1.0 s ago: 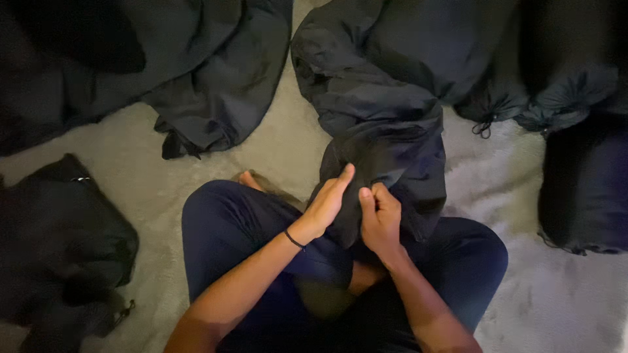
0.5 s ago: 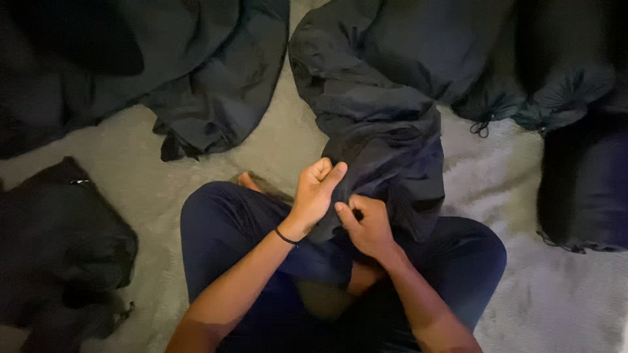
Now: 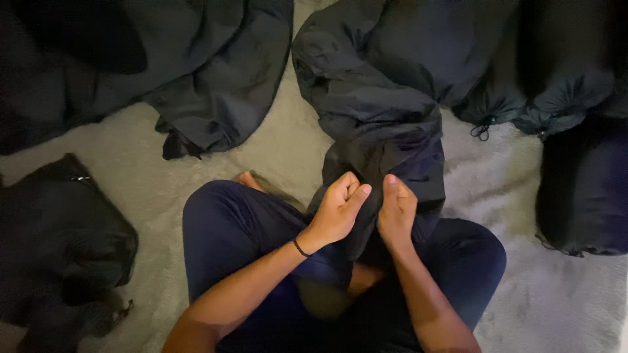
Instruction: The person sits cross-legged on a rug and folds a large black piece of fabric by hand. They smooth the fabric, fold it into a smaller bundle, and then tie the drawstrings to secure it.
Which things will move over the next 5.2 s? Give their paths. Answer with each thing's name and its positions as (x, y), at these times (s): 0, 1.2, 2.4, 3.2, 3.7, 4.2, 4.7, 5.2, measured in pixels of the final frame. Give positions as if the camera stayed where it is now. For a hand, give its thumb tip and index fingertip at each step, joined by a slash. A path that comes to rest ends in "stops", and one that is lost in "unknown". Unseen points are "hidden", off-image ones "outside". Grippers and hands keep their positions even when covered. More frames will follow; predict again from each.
left hand: (368, 190)/(356, 203) (360, 183)/(351, 179) (363, 197)/(361, 190) (354, 179)/(353, 192) (347, 184)/(348, 178) (327, 161)/(329, 177) (330, 186)/(330, 181) (348, 175)/(341, 185)
right hand: (395, 181)/(390, 208) (372, 189)/(380, 215) (391, 176)/(391, 194) (374, 188)/(380, 209) (352, 201)/(354, 219) (342, 211)/(352, 226) (372, 192)/(375, 215) (330, 224)/(352, 234)

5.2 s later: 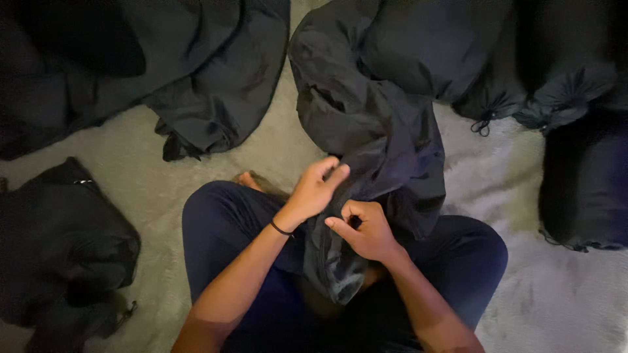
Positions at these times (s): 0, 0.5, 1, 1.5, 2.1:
left hand: (346, 174)/(338, 183) (345, 178)/(353, 166) (323, 159)/(332, 168) (351, 192)/(364, 191) (340, 165)/(332, 183)
right hand: (328, 223)/(350, 232) (369, 192)/(372, 200) (365, 191)/(369, 201) (388, 179)/(379, 194) (363, 194)/(365, 205)

